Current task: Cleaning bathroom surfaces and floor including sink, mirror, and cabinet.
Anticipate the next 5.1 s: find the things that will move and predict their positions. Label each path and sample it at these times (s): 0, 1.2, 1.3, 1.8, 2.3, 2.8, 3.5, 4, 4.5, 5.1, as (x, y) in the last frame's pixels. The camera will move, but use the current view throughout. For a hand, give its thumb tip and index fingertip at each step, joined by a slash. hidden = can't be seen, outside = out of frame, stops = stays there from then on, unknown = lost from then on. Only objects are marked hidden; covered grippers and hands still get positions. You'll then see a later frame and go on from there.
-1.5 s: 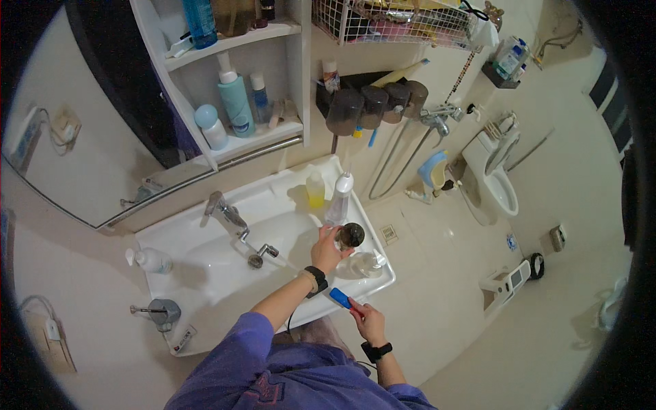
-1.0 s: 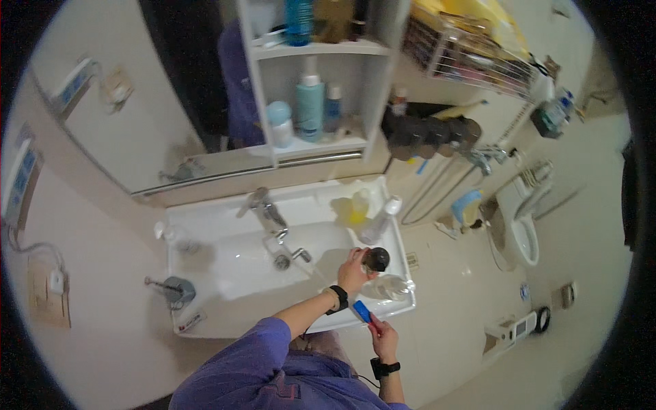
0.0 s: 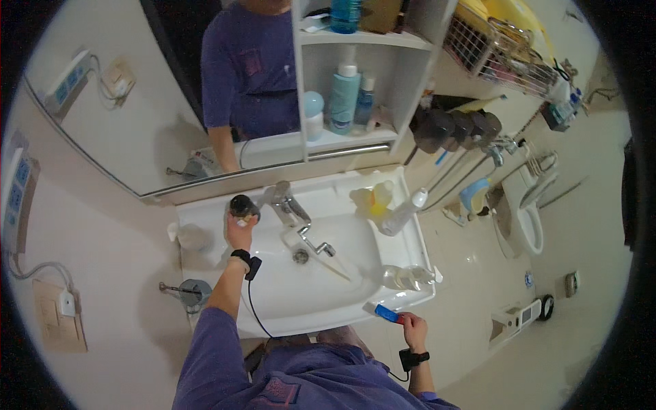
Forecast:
blue and red scrub brush: (391, 315) (267, 259) (266, 255) (266, 229) (263, 227) (265, 237) (269, 270) (297, 288) (336, 268) (300, 209)
dark brown pump bottle: (243, 209) (239, 210) (239, 209) (234, 205) (227, 221) (235, 223) (242, 214) stops
clear bottle with white pump: (408, 278) (271, 243) (271, 239) (265, 207) (260, 205) stops
left hand: (256, 217)/(233, 210) (244, 240)/(253, 217) (243, 239)/(252, 217) (245, 244)/(246, 220) (249, 240)/(245, 217) (245, 241)/(219, 225) (244, 230)/(227, 203) (249, 229)/(247, 205) (269, 254)/(259, 238) (330, 250)/(334, 253)
right hand: (403, 318)/(404, 312) (278, 258)/(291, 238) (277, 253)/(291, 235) (273, 226)/(287, 212) (272, 223)/(285, 212) (278, 233)/(299, 215) (278, 264)/(282, 256) (310, 284)/(313, 283) (341, 266)/(335, 273) (317, 213)/(311, 203)

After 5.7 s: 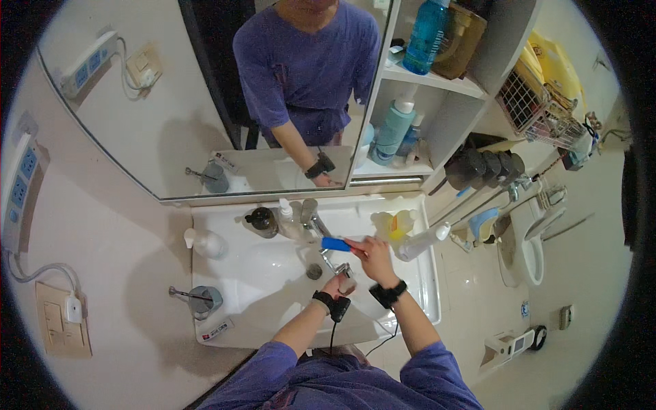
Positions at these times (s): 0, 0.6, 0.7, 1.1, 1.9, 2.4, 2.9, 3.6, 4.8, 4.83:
blue and red scrub brush: (340, 245) (383, 291) (379, 291) (379, 291) (386, 302) (397, 309) (416, 304) (415, 298) (424, 285) (425, 287)
chrome swivel faucet spout: (339, 269) (342, 271) (342, 271) (342, 271) (342, 271) (339, 268) (348, 271) (362, 258) stops
left hand: (348, 268)/(352, 274) (329, 256)/(323, 251) (328, 227)/(320, 219) (317, 201)/(308, 201) (347, 276)/(346, 276) (348, 265)/(351, 264) (349, 277)/(344, 269) (361, 249)/(369, 255) (367, 250)/(374, 259) (367, 250)/(374, 260)
right hand: (356, 250)/(349, 240) (391, 301)/(392, 290) (387, 300)/(388, 289) (386, 302)/(387, 290) (394, 314)/(395, 303) (404, 320)/(406, 311) (417, 317)/(422, 306) (410, 310)/(417, 301) (429, 301)/(430, 291) (430, 299)/(430, 289)

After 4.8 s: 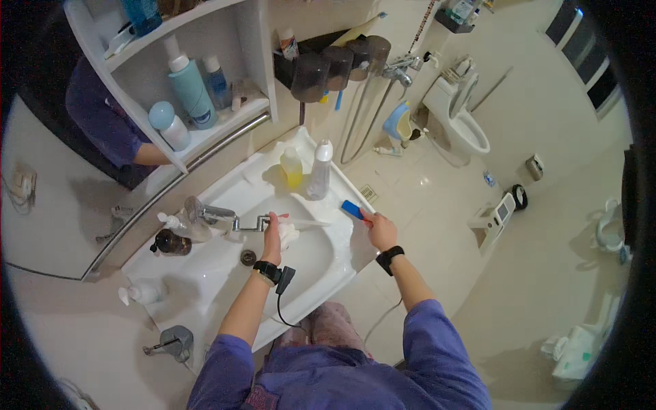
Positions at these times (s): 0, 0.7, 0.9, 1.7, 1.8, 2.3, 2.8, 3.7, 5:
blue and red scrub brush: (356, 212) (360, 207) (358, 204) (350, 205) (362, 224) (374, 237) (372, 238) (325, 218) (370, 214)
left hand: (272, 212)/(287, 216) (270, 219)/(282, 221) (275, 225)/(274, 227) (272, 245)/(269, 244) (265, 251)/(262, 249) (272, 277)/(272, 274) (260, 319)/(259, 313) (310, 269)/(308, 262) (322, 177)/(304, 174)
right hand: (369, 220)/(362, 211) (375, 212)/(368, 203) (372, 208)/(365, 199) (364, 206)/(356, 200) (374, 225)/(365, 218) (387, 236)/(377, 231) (385, 237)/(374, 233) (338, 222)/(331, 213) (380, 220)/(373, 211)

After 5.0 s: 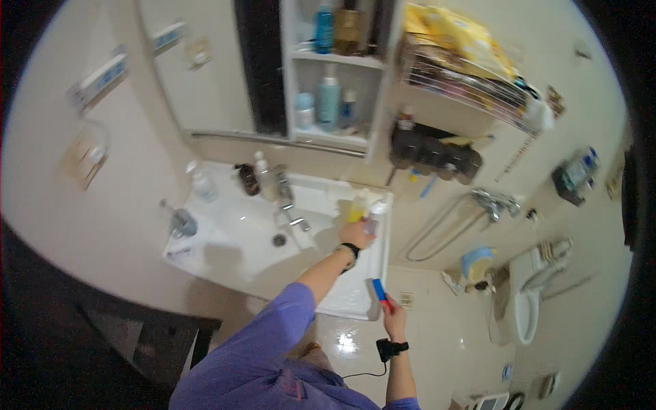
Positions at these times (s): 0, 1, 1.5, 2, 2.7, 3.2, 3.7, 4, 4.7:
blue and red scrub brush: (381, 294) (356, 292) (355, 297) (354, 296) (353, 285) (371, 272) (375, 268) (381, 236) (366, 268)
tall translucent bottle with white top: (372, 218) (211, 208) (195, 194) stops
chrome swivel faucet spout: (298, 222) (298, 222) (298, 222) (298, 222) (300, 222) (315, 208) (314, 209) (319, 215) (319, 209)
left hand: (374, 237)/(366, 226) (227, 220)/(214, 214) (210, 205)/(196, 202) (210, 208)/(194, 205) (301, 225)/(305, 232) (322, 216)/(326, 222) (321, 219)/(324, 228) (326, 223)/(329, 229) (328, 218)/(328, 220)
right hand: (383, 305)/(386, 295) (359, 302)/(363, 293) (356, 308)/(363, 299) (355, 306)/(360, 297) (352, 299)/(359, 289) (368, 285)/(376, 272) (373, 280)/(379, 267) (380, 247)/(385, 237) (366, 276)/(371, 266)

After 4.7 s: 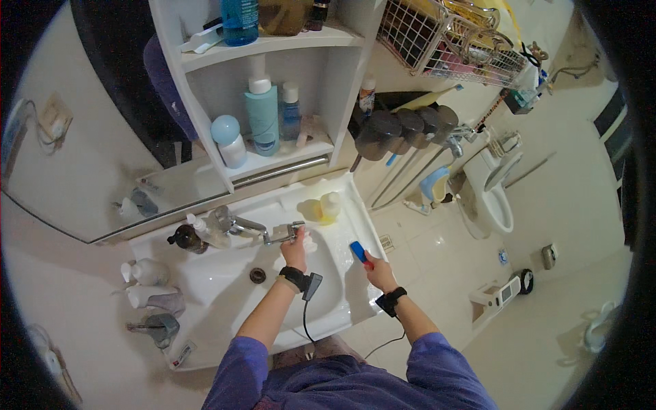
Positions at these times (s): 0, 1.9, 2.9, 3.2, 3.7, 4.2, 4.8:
blue and red scrub brush: (362, 255) (355, 253) (353, 250) (355, 249) (348, 215) (302, 223) (344, 221)
small bottle of yellow liquid: (328, 209) (333, 204) (261, 214) stops
chrome swivel faucet spout: (292, 229) hidden (285, 248) (285, 248) (293, 219) stops
left hand: (301, 228)/(301, 229) (336, 219)/(326, 189) (266, 224)/(244, 202) (283, 266)/(275, 250) (295, 230)/(290, 233) stops
right hand: (367, 264)/(365, 251) (361, 264)/(360, 249) (360, 260)/(358, 246) (361, 260)/(358, 246) (348, 227)/(350, 215) (310, 230)/(309, 219) (345, 230)/(341, 218)

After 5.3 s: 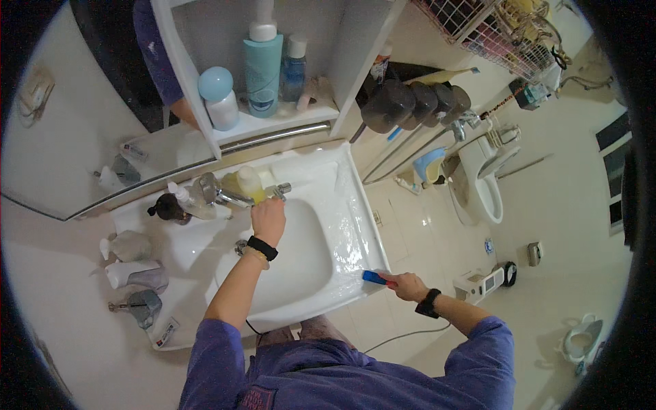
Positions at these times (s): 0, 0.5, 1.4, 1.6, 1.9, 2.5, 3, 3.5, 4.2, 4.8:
blue and red scrub brush: (378, 279) (370, 240) (336, 166) (312, 168) (322, 163) (306, 155) (330, 154) (320, 201) (301, 188) (328, 183)
chrome swivel faucet spout: (279, 191) (278, 195) (282, 195) (283, 195) (283, 195) (281, 197) (282, 196) (278, 199) (280, 207) (276, 208)
left hand: (281, 205)/(278, 209) (281, 207)/(275, 212) (285, 209)/(278, 214) (282, 209)/(275, 214) (283, 208)/(278, 213) (284, 210)/(278, 213) (285, 209)/(279, 213) (282, 213)/(278, 217) (281, 221)/(282, 224) (281, 222)/(283, 224)
right hand: (389, 281)/(379, 270) (382, 247)/(376, 233) (349, 163)/(336, 158) (330, 164)/(316, 158) (337, 161)/(326, 153) (329, 155)/(325, 149) (336, 162)/(340, 161) (330, 204)/(336, 204) (313, 195)/(318, 193) (333, 190)/(337, 189)

